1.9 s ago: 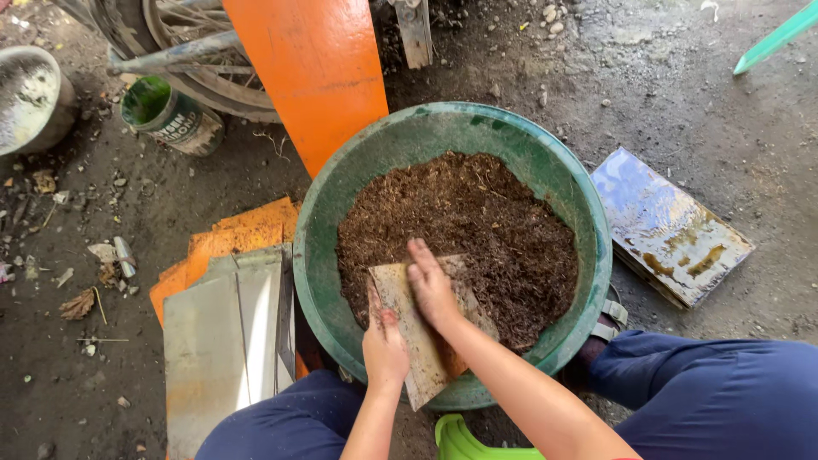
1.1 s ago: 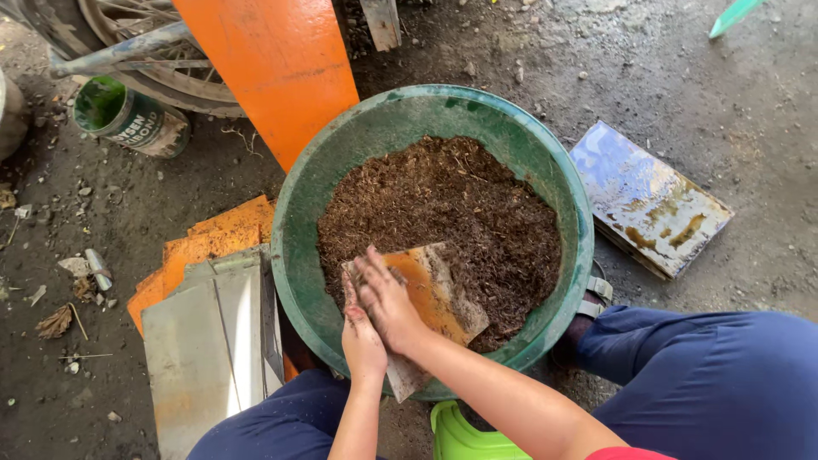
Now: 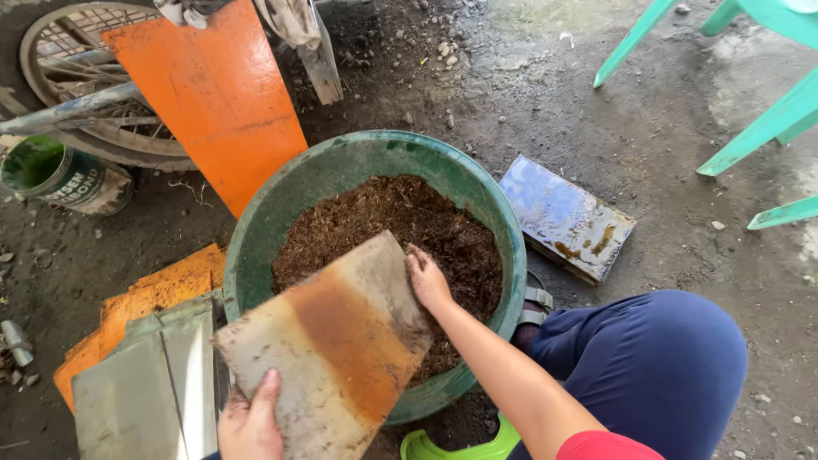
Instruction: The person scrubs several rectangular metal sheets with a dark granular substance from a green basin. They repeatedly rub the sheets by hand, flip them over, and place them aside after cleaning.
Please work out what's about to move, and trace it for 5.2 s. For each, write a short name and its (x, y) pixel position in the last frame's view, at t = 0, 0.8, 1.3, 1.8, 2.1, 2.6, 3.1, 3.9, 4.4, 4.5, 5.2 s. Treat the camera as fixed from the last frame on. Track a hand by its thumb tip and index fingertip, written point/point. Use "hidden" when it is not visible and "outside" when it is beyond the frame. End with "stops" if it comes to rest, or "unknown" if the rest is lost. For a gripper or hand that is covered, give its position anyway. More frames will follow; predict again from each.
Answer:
metal sheet with rust-orange stripe: (332, 342) (308, 335) (333, 314) (326, 309) (322, 325) (327, 302) (291, 300) (233, 333) (327, 333) (347, 331) (359, 332)
left hand: (272, 374)/(264, 351) (250, 363)/(243, 353) (293, 350)/(289, 338) (288, 339)/(283, 331) (274, 372)/(263, 355) (283, 339)/(281, 330) (248, 344)/(239, 333) (189, 403)/(169, 393) (284, 348)/(281, 341) (305, 338)/(303, 333) (315, 340)/(318, 340)
right hand: (406, 255)/(407, 246) (422, 327)/(422, 309) (378, 285)/(378, 269) (345, 326)/(349, 300) (397, 251)/(396, 237) (369, 276)/(375, 258) (419, 319)/(418, 292) (471, 296)/(460, 255) (441, 290)/(442, 262) (425, 305)/(421, 277) (409, 311)/(405, 291)

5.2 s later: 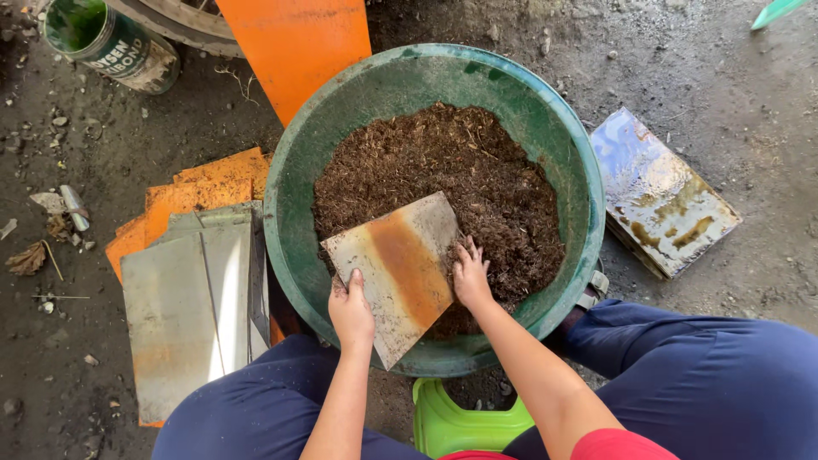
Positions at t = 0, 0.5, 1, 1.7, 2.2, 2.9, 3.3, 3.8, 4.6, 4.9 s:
metal sheet with rust-orange stripe: (397, 272) (401, 275) (406, 261) (359, 167) (375, 214) (325, 207) (51, 259) (187, 316) hidden hidden
left hand: (353, 272)/(355, 271) (346, 279)/(360, 287) (362, 262)/(359, 255) (338, 213)/(326, 195) (354, 211)/(344, 201) (244, 179)/(228, 178) outside (111, 353)/(116, 365) (273, 221)/(251, 173) (253, 245)/(235, 197)
right hand: (452, 259)/(451, 236) (383, 214)/(372, 187) (421, 307)/(406, 275) (485, 270)/(492, 245) (482, 269)/(488, 244) (480, 264)/(484, 240) (482, 260)/(487, 239) (484, 270)/(483, 248) (696, 249)/(695, 244) (683, 276)/(675, 270)

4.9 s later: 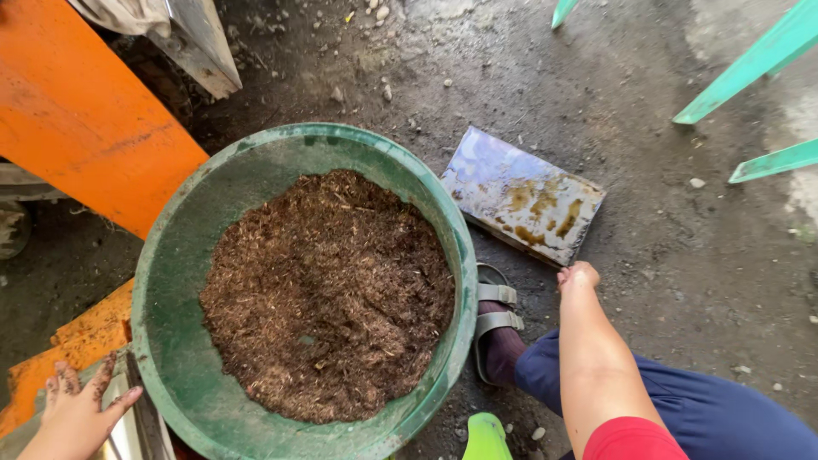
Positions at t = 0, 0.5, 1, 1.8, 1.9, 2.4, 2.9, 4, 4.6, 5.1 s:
silver metal sheet with brown grease stains: (524, 195) (524, 195) (521, 196) (542, 91) (510, 83) (217, 301) (110, 444) (122, 422) (309, 369) (304, 379)
handful of brown sawdust: hidden hidden hidden hidden hidden hidden hidden (332, 313) (314, 343) (376, 307)
left hand: (149, 385)/(113, 342) (156, 392)/(130, 357) (157, 387)/(130, 351) (206, 334)/(171, 301) (192, 321)/(163, 293) (85, 346)/(143, 322) outside (108, 426)/(104, 452) (254, 352)/(267, 357) (253, 377)/(261, 377)
right hand: (581, 255)/(572, 252) (572, 253)/(564, 256) (578, 236)/(559, 246) (659, 147)/(646, 139) (631, 143)/(620, 129) (369, 255)/(361, 258) (293, 272)/(307, 254) (346, 343)/(326, 317) (284, 353)/(304, 299) (361, 306)/(370, 288)

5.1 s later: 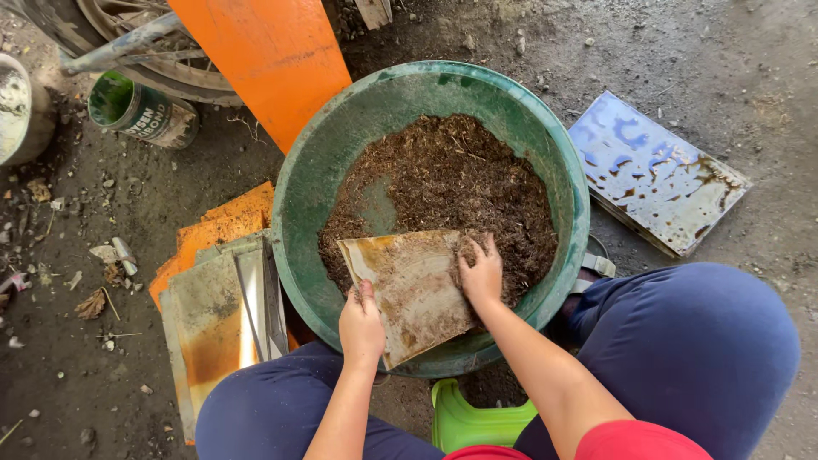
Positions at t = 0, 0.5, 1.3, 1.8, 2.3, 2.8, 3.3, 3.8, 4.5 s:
silver metal sheet with brown grease stains: (409, 291) (405, 291) (395, 281) (408, 276) (411, 277) (407, 269) stops
handful of brown sawdust: (470, 254) (438, 231) (430, 257) (392, 215) (384, 282) (383, 283) (371, 227) (461, 278) (377, 267)
left hand: (363, 281)/(364, 286) (369, 280)/(359, 280) (347, 268)/(341, 262) (371, 278)/(369, 266) (367, 287)/(369, 278) (351, 271)/(356, 264) (343, 276)/(349, 261) (351, 274)/(350, 258) (318, 274)/(341, 243)
right hand: (457, 249)/(467, 236) (427, 235)/(434, 224) (423, 262)/(427, 244) (387, 213)/(399, 206) (392, 288)/(388, 271) (386, 289)/(378, 272) (370, 228)/(370, 220) (463, 280)/(451, 267) (385, 276)/(376, 253)

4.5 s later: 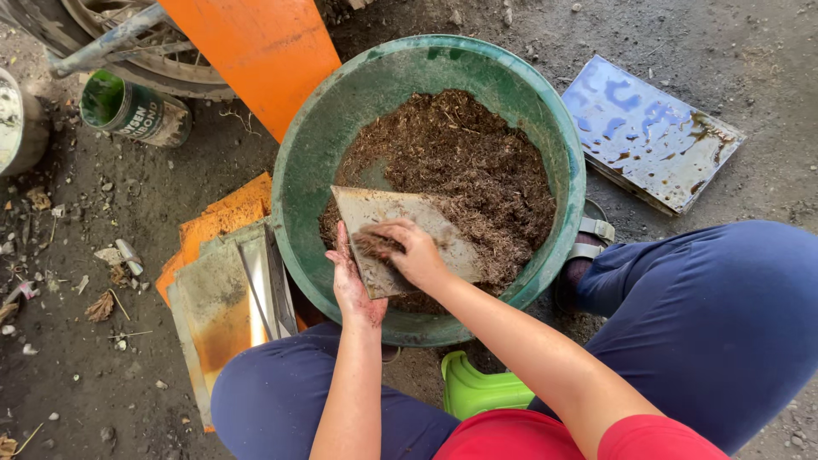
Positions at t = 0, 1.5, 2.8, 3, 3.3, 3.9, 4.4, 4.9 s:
silver metal sheet with brown grease stains: (403, 243) (393, 276) (423, 246) (412, 258) (416, 261) (413, 269) (409, 269) (413, 257)
handful of brown sawdust: (377, 244) (369, 240) (415, 245) (472, 220) (505, 203) (446, 211) (463, 206) (387, 208)
left hand: (320, 252)/(341, 222) (358, 296)/(350, 285) (385, 284)/(373, 282) (385, 295)/(378, 288) (378, 302)/(372, 296) (375, 303)/(371, 301) (369, 299)/(368, 296) (388, 292)/(375, 287)
right hand: (386, 253)/(376, 230) (368, 255)/(364, 242) (398, 250)/(412, 238) (454, 221)/(464, 215) (488, 205)/(490, 191) (436, 214)/(438, 213) (456, 209)/(463, 208) (382, 213)/(381, 212)

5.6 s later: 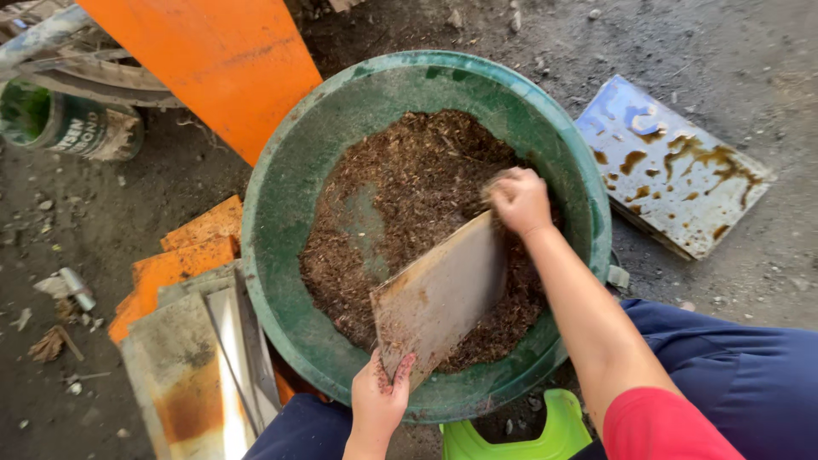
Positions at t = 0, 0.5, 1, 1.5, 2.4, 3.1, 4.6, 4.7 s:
silver metal sheet with brown grease stains: (438, 294) (439, 303) (406, 296) (408, 276) (396, 283) (378, 291) (457, 270) (444, 269)
handful of brown sawdust: (498, 190) (495, 196) (473, 244) (386, 313) (378, 345) (445, 244) (443, 155) (425, 182)
left hand: (408, 360)/(401, 347) (412, 367)/(401, 357) (371, 343)/(378, 339) (346, 322)/(363, 306) (323, 339)/(281, 309) (325, 314)/(329, 304) (392, 310)/(391, 294) (408, 303)/(399, 278)
right hand: (489, 192)/(488, 190) (490, 189)/(488, 189) (460, 236)/(471, 233) (382, 336)/(378, 320) (375, 370)/(376, 356) (445, 240)/(439, 244) (429, 174)/(451, 168) (402, 197)/(421, 177)

